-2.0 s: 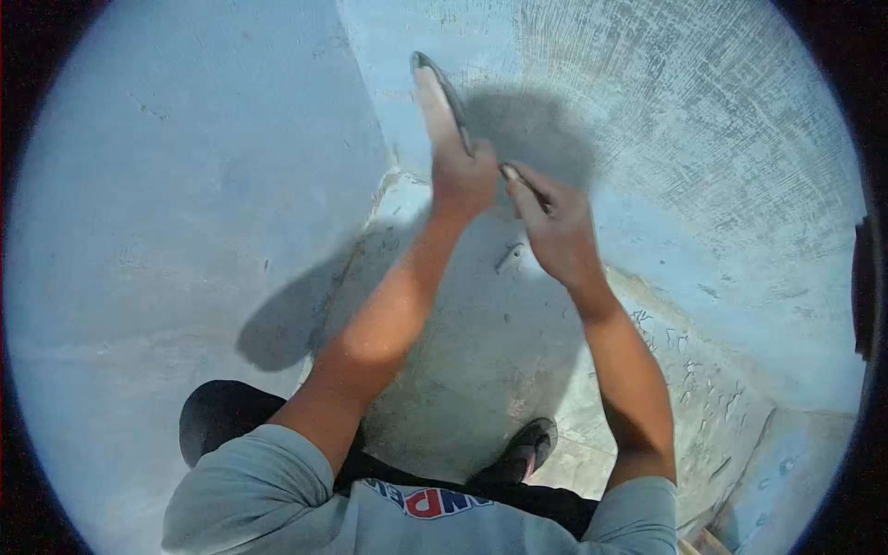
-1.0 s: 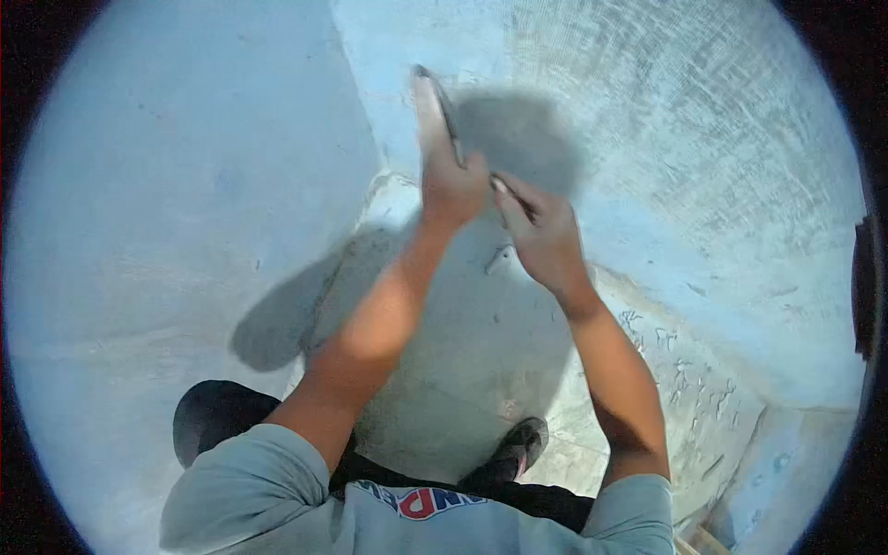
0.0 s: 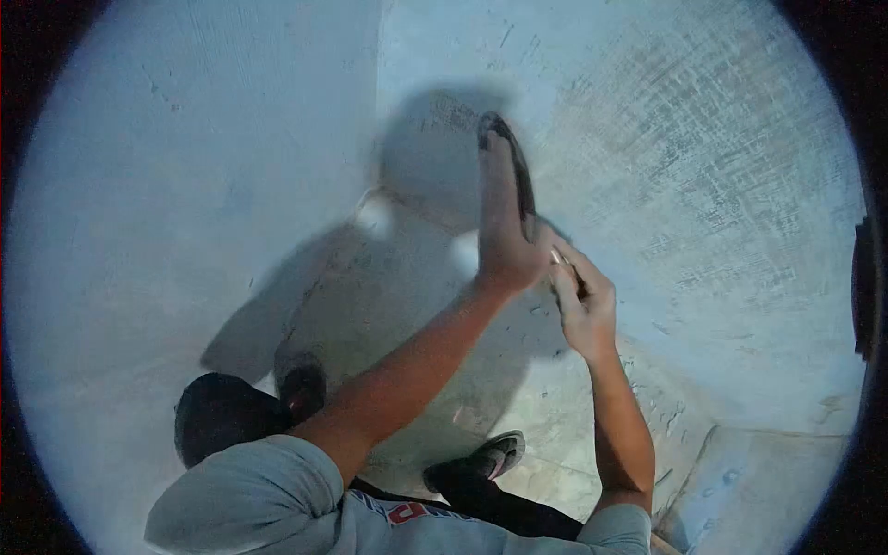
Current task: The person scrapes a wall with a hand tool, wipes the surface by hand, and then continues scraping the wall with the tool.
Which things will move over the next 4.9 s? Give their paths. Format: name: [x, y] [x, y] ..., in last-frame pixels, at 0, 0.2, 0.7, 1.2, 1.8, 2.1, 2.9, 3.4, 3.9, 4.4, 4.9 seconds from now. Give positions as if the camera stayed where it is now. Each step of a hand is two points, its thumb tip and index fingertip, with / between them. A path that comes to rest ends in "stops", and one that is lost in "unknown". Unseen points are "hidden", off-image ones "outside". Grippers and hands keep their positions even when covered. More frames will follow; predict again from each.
oval metal trowel with wooden handle: [524, 190] [509, 172] [476, 158] [487, 158] [525, 192] [528, 188] [536, 201] [487, 170] [500, 168] [498, 171] [484, 157]
left hand: [527, 213]/[494, 140] [520, 199]/[487, 122] [487, 176]/[459, 98] [509, 179]/[468, 96] [525, 213]/[498, 120] [528, 206]/[504, 112] [533, 215]/[507, 133] [514, 194]/[471, 108] [512, 201]/[472, 103] [506, 196]/[468, 100] [510, 197]/[460, 102]
right hand: [549, 267]/[550, 240] [544, 259]/[542, 227] [527, 240]/[512, 208] [544, 235]/[525, 205] [567, 262]/[550, 235] [571, 260]/[554, 232] [570, 268]/[553, 246] [541, 243]/[526, 218] [542, 245]/[525, 222] [539, 243]/[521, 223] [533, 235]/[518, 217]

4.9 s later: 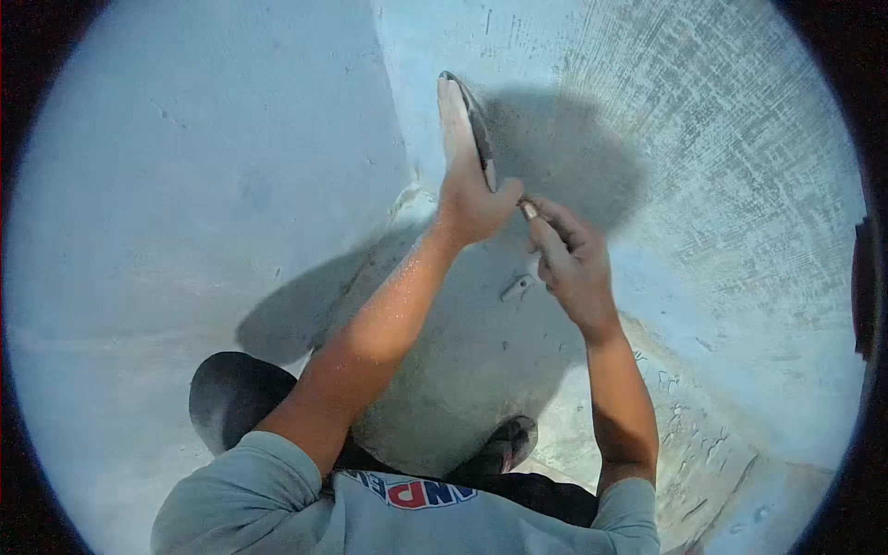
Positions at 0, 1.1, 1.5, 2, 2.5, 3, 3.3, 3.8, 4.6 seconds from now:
oval metal trowel with wooden handle: [484, 147] [521, 170] [576, 190] [571, 191] [531, 153] [600, 201] [580, 191] [585, 213] [542, 176]
left hand: [517, 189]/[455, 93] [548, 202]/[500, 109] [594, 222]/[551, 114] [592, 227]/[533, 107] [573, 201]/[505, 91] [607, 233]/[571, 117] [604, 231]/[554, 116] [610, 245]/[566, 131] [581, 212]/[525, 121]
right hand: [540, 229]/[527, 210] [579, 249]/[572, 228] [619, 276]/[615, 248] [605, 274]/[604, 235] [590, 246]/[588, 210] [618, 276]/[620, 247] [614, 271]/[617, 238] [619, 283]/[623, 251] [594, 258]/[598, 230]

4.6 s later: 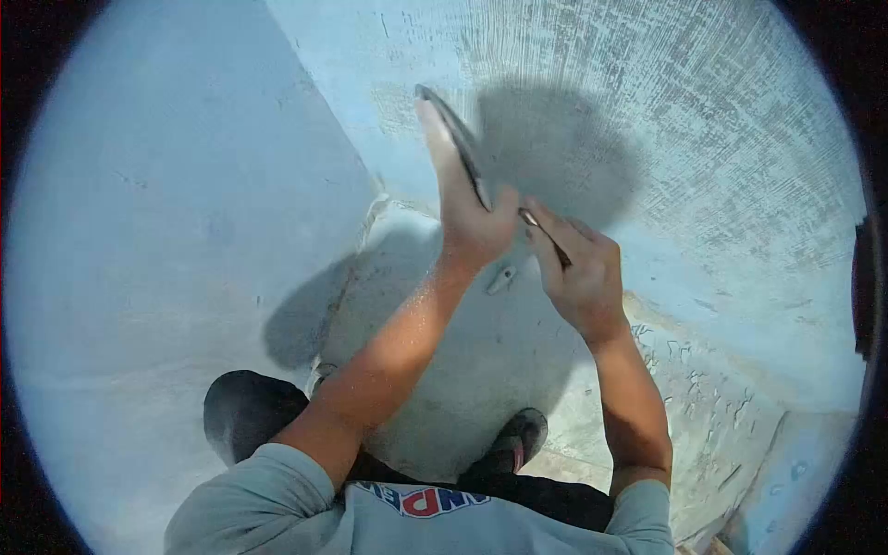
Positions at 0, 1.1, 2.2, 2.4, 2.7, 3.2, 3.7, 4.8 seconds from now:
oval metal trowel with wooden handle: [470, 164] [434, 140] [442, 146] [428, 137] [469, 138] [461, 125] [499, 133] [511, 149]
left hand: [521, 192]/[443, 113] [470, 180]/[424, 118] [485, 176]/[427, 113] [473, 165]/[411, 115] [494, 174]/[432, 104] [495, 161]/[441, 95] [515, 174]/[462, 95] [545, 202]/[490, 106]
right hand: [543, 236]/[541, 207] [506, 221]/[481, 174] [517, 202]/[500, 168] [493, 187]/[478, 162] [522, 190]/[508, 160] [526, 190]/[515, 151] [556, 216]/[537, 168] [583, 237]/[560, 191]

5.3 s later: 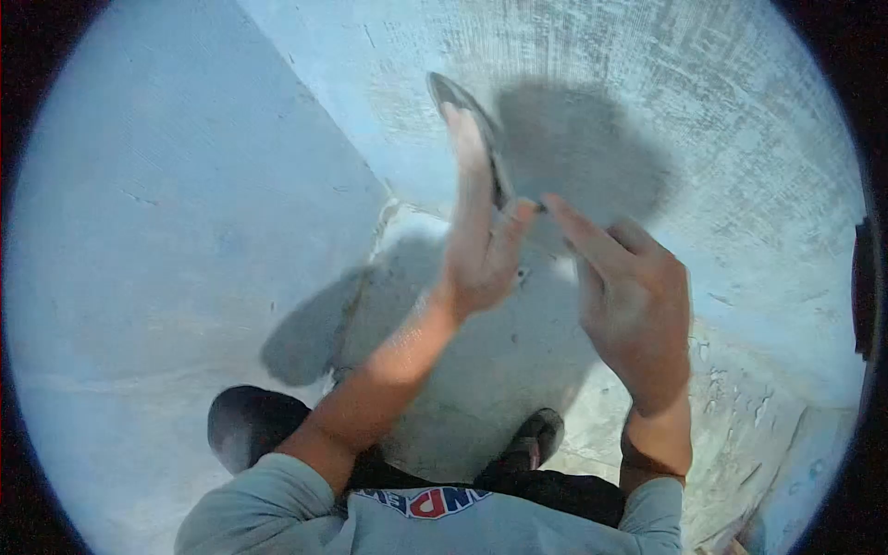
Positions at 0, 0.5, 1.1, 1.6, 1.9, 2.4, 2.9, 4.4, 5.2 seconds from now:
oval metal trowel with wooden handle: [494, 161] [450, 146] [482, 144] [516, 139] [532, 143] [475, 120] [497, 137] [506, 148] [516, 162]
left hand: [524, 201]/[459, 115] [489, 183]/[428, 112] [520, 202]/[455, 98] [542, 200]/[466, 78] [557, 217]/[486, 84] [522, 184]/[447, 75] [535, 203]/[461, 75] [538, 213]/[465, 92] [558, 231]/[485, 110]
right hand: [571, 252]/[556, 197] [546, 231]/[519, 183] [567, 240]/[546, 181] [587, 241]/[568, 175] [604, 254]/[578, 190] [576, 228]/[547, 168] [593, 250]/[565, 178] [579, 236]/[557, 184] [588, 247]/[572, 202]

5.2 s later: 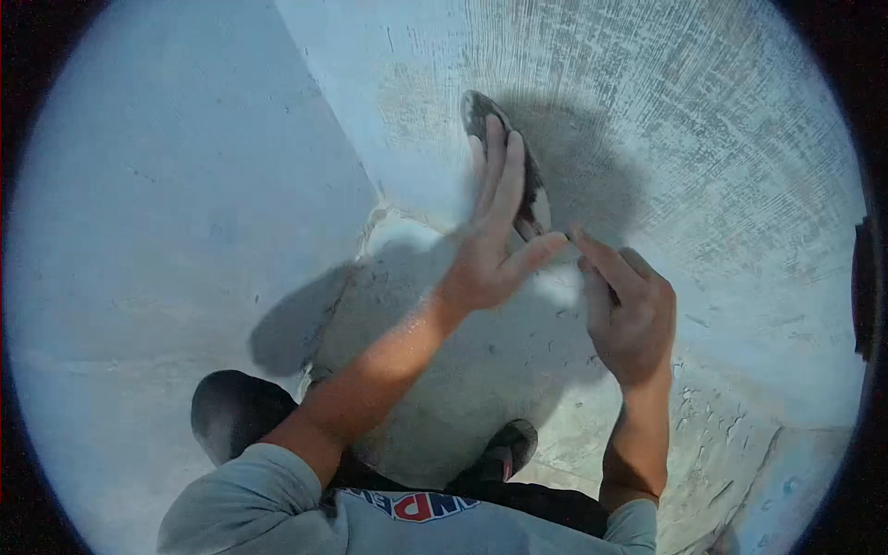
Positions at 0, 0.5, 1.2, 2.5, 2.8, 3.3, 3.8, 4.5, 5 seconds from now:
oval metal trowel with wooden handle: [531, 187] [478, 161] [463, 136] [433, 138] [417, 136] [364, 127] [374, 122] stops
left hand: [564, 254]/[507, 135] [521, 196]/[451, 108] [490, 159]/[399, 72] [427, 150]/[357, 96] [415, 147]/[350, 96] [374, 147]/[315, 93] [389, 134]/[322, 86] [392, 134]/[324, 89] [387, 136]/[314, 90]
right hand: [588, 269]/[578, 229] [540, 240]/[528, 201] [522, 221]/[534, 206] [482, 198]/[489, 179] [464, 198]/[473, 173] [426, 197]/[435, 168] [430, 192]/[437, 163] [435, 188]/[444, 166] [435, 188]/[455, 187]

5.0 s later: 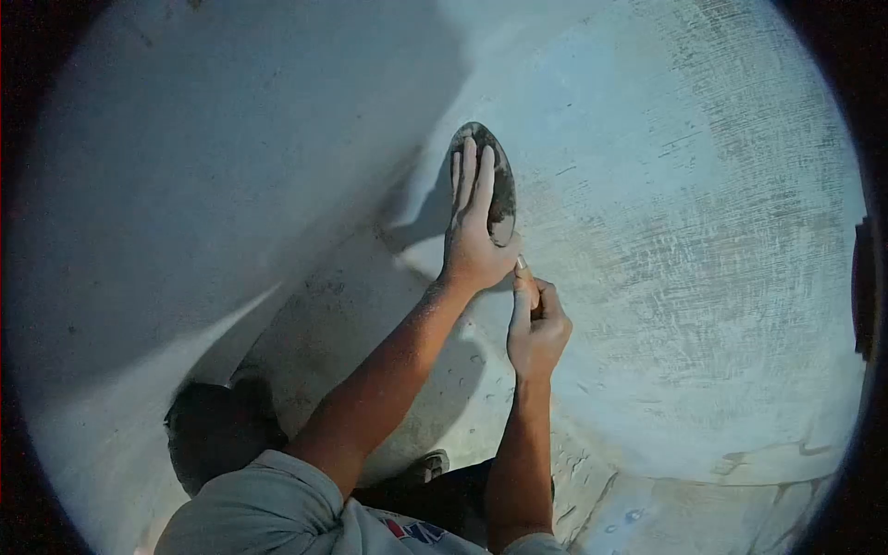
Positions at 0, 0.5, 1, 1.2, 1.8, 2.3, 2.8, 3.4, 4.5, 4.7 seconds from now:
oval metal trowel with wooden handle: [501, 207] [492, 211] [492, 206] [516, 258] [502, 221] [502, 210] [499, 211] [511, 224] [511, 258] [489, 212]
left hand: [504, 224]/[490, 150] [501, 232]/[489, 156] [501, 225]/[482, 149] [519, 264]/[505, 195] [506, 244]/[492, 168] [506, 238]/[495, 160] [504, 234]/[490, 152] [508, 244]/[494, 167] [525, 265]/[492, 203] [515, 215]/[466, 162]
right hand: [522, 285]/[527, 286] [516, 288]/[519, 305] [516, 284]/[520, 294] [523, 306]/[528, 325] [510, 296]/[515, 312] [513, 288]/[517, 305] [511, 283]/[514, 304] [522, 296]/[523, 301] [513, 306]/[512, 309] [507, 287]/[509, 296]

